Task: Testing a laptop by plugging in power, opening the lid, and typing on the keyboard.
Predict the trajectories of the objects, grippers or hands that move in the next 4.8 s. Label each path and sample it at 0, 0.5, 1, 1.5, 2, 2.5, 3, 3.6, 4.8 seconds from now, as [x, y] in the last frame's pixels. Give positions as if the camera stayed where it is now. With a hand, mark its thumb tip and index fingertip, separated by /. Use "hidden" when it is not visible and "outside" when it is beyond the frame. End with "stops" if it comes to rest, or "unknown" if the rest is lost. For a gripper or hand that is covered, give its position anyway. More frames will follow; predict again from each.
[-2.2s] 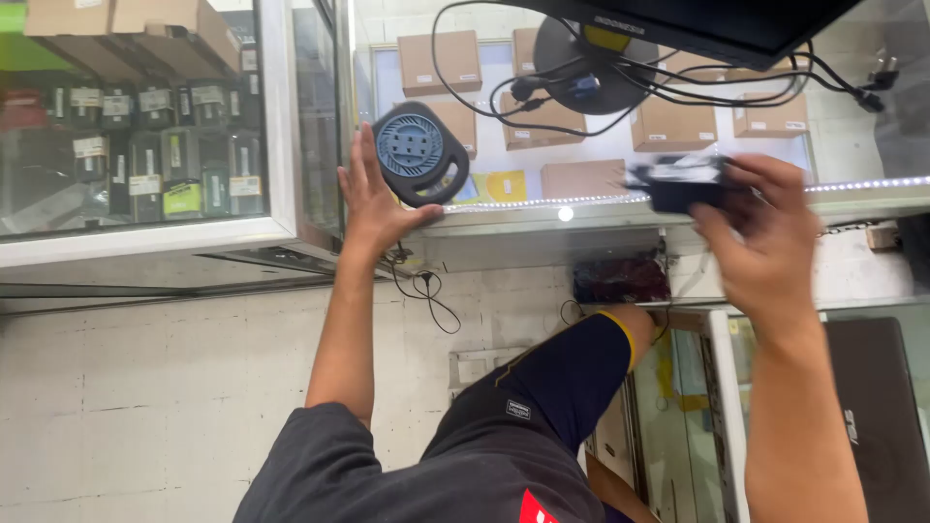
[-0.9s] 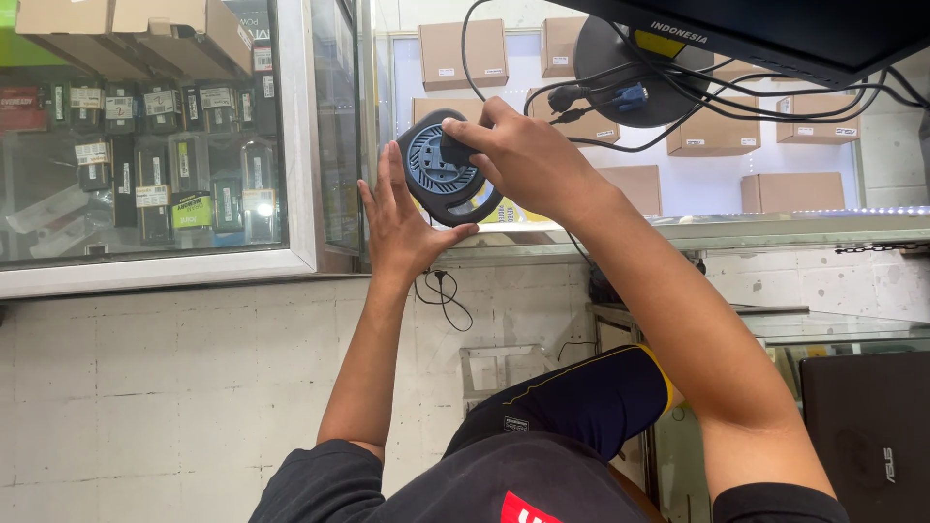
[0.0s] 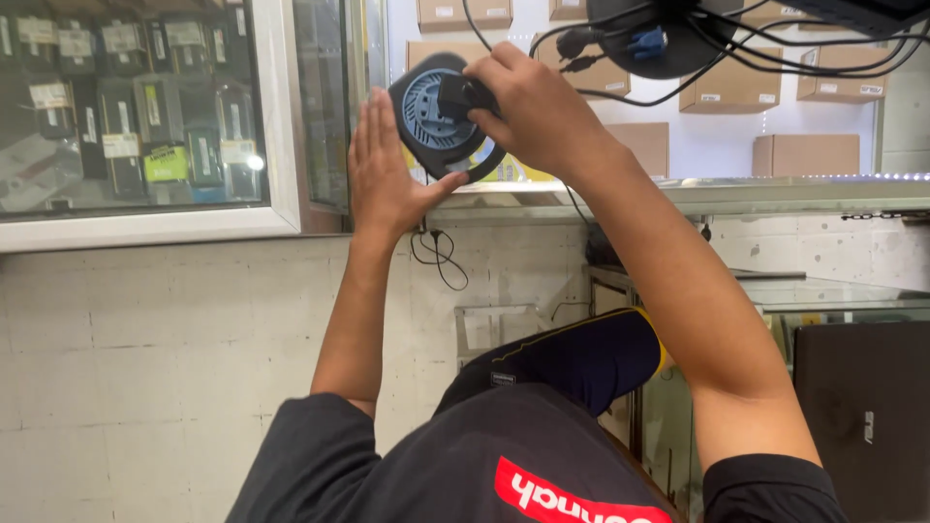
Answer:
black power adapter with cable: [461, 96] [436, 85] [433, 88] [459, 102] [480, 60] [461, 86] [456, 89] [457, 94] [446, 59]
left hand: [469, 173]/[381, 94] [473, 179]/[394, 95] [475, 179]/[389, 95] [476, 178]/[388, 93] [477, 180]/[392, 96] [479, 181]/[393, 96] [479, 180]/[393, 96] [480, 180]/[394, 96] [655, 359]/[696, 320]
right hand: [476, 116]/[470, 75] [456, 99]/[435, 57] [449, 107]/[427, 69] [480, 135]/[481, 69] [498, 76]/[504, 42] [478, 100]/[469, 59] [472, 103]/[463, 62] [475, 109]/[462, 65] [669, 317]/[674, 311]

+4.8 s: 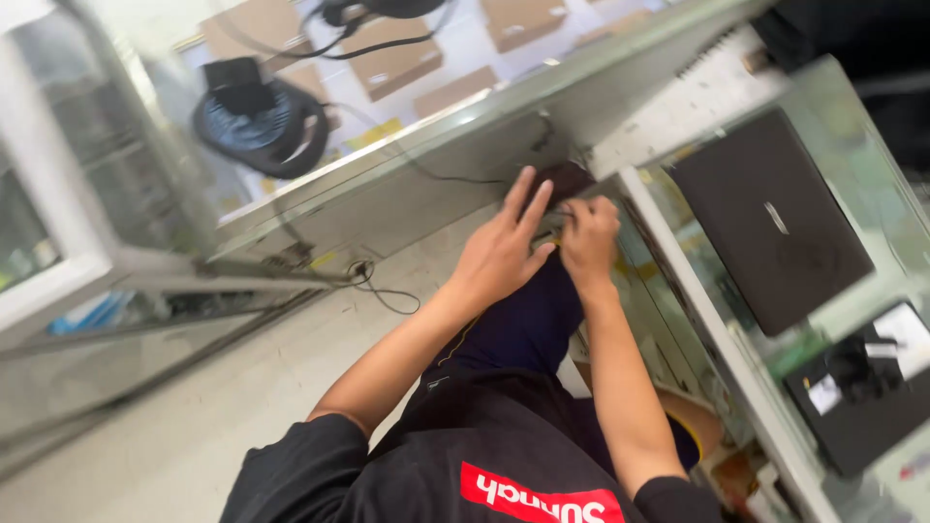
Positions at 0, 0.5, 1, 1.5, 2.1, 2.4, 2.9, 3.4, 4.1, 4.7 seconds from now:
black power adapter with cable: [240, 84] [235, 101] [298, 99] [376, 116] [645, 322] [692, 330] [664, 167] [692, 141] [742, 122] [757, 128]
dark ASUS laptop: [773, 219] [773, 219] [773, 219] [773, 219] [773, 219] [773, 219] [773, 219] [771, 212] [790, 230] [784, 239]
left hand: [551, 243]/[552, 183] [245, 219]/[269, 194] [480, 269]/[438, 236] [340, 306]/[344, 223] [650, 300]/[669, 301] [718, 329]/[722, 335] [675, 175]/[681, 179] [697, 134]/[690, 149] [743, 113]/[743, 108] [758, 122]/[763, 109]
right hand: [567, 216]/[569, 209] [611, 192]/[606, 196] [572, 200]/[587, 201] [742, 237]/[732, 234] [772, 376]/[737, 357] [592, 379]/[619, 365] [665, 290]/[676, 276] [689, 239]/[748, 204] [737, 275]/[770, 254] [732, 277]/[764, 259]

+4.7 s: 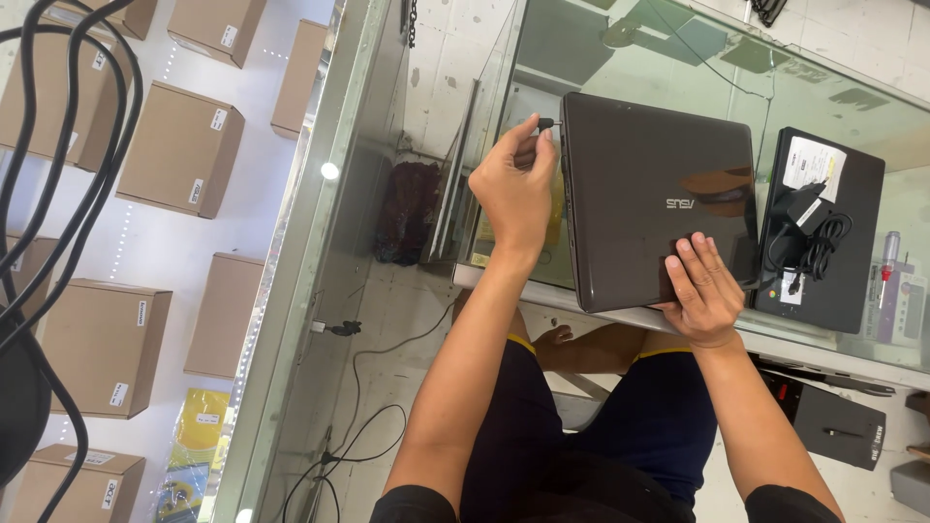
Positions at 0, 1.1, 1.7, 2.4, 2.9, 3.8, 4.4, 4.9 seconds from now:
black power adapter with cable: [545, 123] [536, 84] [539, 93] stops
dark ASUS laptop: [661, 203] [644, 176] [655, 173] [660, 169] [642, 158] [614, 153] stops
left hand: [543, 135]/[536, 116] [532, 104]/[523, 80] [515, 234]/[526, 203] [523, 225]/[528, 200] [522, 227]/[529, 203] [527, 224]/[532, 205] [519, 226]/[524, 201] [518, 228]/[517, 204]
right hand: [653, 305]/[664, 257] [595, 255]/[619, 221] [618, 253]/[646, 221] [752, 154]/[752, 136] [732, 121]/[725, 102] [589, 105]/[569, 82] [643, 270]/[662, 215] [681, 307]/[700, 279]

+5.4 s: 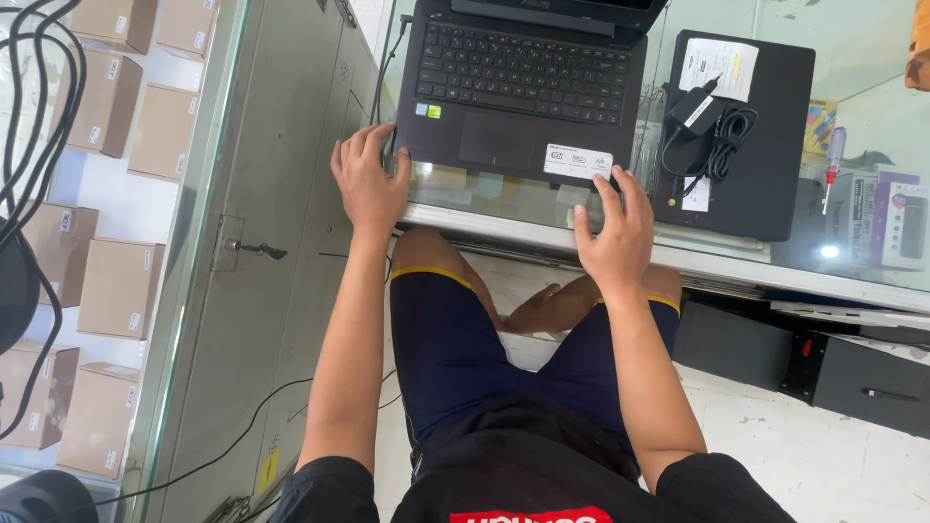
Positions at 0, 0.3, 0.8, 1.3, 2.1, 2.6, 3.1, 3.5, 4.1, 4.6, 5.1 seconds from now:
left hand: [401, 151]/[393, 128] [401, 151]/[393, 127] [395, 146]/[383, 112] [382, 138]/[362, 110] [464, 229]/[442, 200] [477, 239]/[448, 211] [475, 238]/[442, 211] [471, 237]/[437, 209] [448, 219]/[441, 207] [393, 0]/[397, 6] [398, 3]/[402, 10]
right hand: [582, 205]/[596, 178] [582, 206]/[596, 179] [585, 208]/[595, 182] [581, 214]/[597, 193] [584, 208]/[598, 182] [592, 212]/[600, 193] [600, 213]/[607, 198] [705, 200]/[717, 187] [641, 131]/[674, 98] [579, 168]/[606, 140] [577, 159]/[605, 134]

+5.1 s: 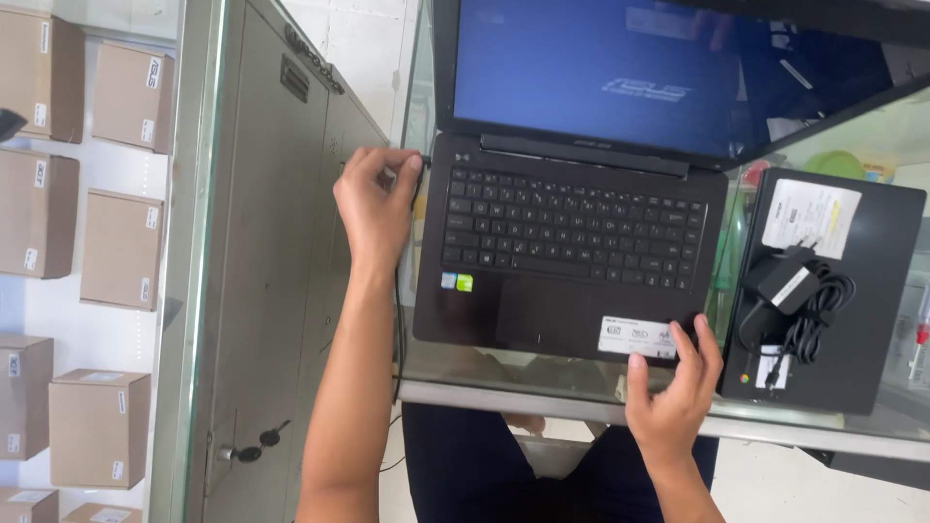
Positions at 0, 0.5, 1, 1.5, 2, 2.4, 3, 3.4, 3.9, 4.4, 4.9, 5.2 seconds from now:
left hand: [413, 157]/[418, 163] [500, 163]/[511, 160] [502, 167]/[513, 166] [490, 199]/[500, 192] [475, 287]/[470, 269] [474, 272]/[463, 246] [492, 258]/[485, 210] [488, 259]/[481, 214] [491, 264]/[487, 218] [513, 274]/[525, 224] [518, 277]/[528, 225] [527, 278]/[537, 223]
right hand: [641, 357]/[676, 329] [644, 355]/[684, 324] [647, 353]/[683, 323] [661, 364]/[688, 339] [662, 372]/[685, 346] stops

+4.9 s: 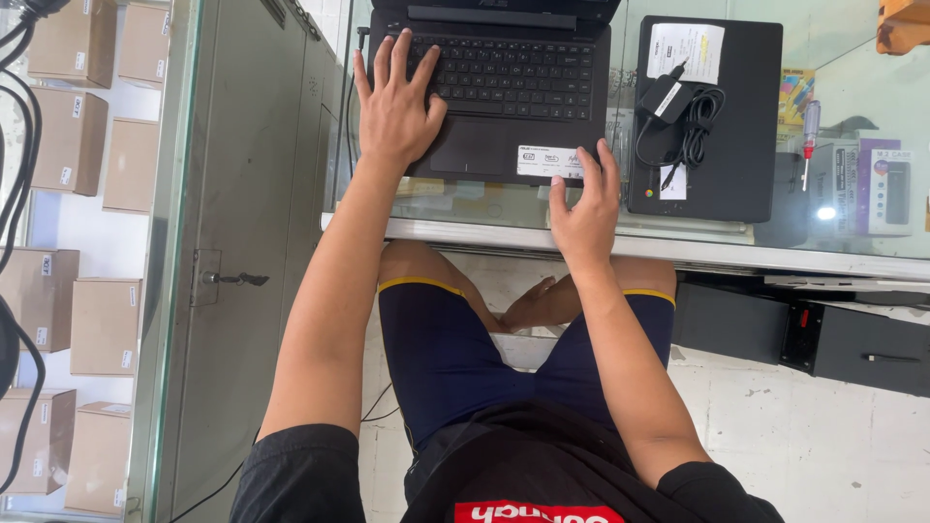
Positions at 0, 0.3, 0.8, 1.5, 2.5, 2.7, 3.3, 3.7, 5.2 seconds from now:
left hand: [434, 97]/[436, 49] [440, 96]/[444, 50] [395, 76]/[379, 27] [390, 77]/[372, 35] [404, 75]/[386, 28] [404, 77]/[393, 33] [395, 62]/[387, 34] [399, 63]/[397, 27] [377, 63]/[370, 27]
right hand: [561, 177]/[579, 151] [559, 175]/[577, 148] [549, 118]/[570, 83] [548, 122]/[573, 85] stops

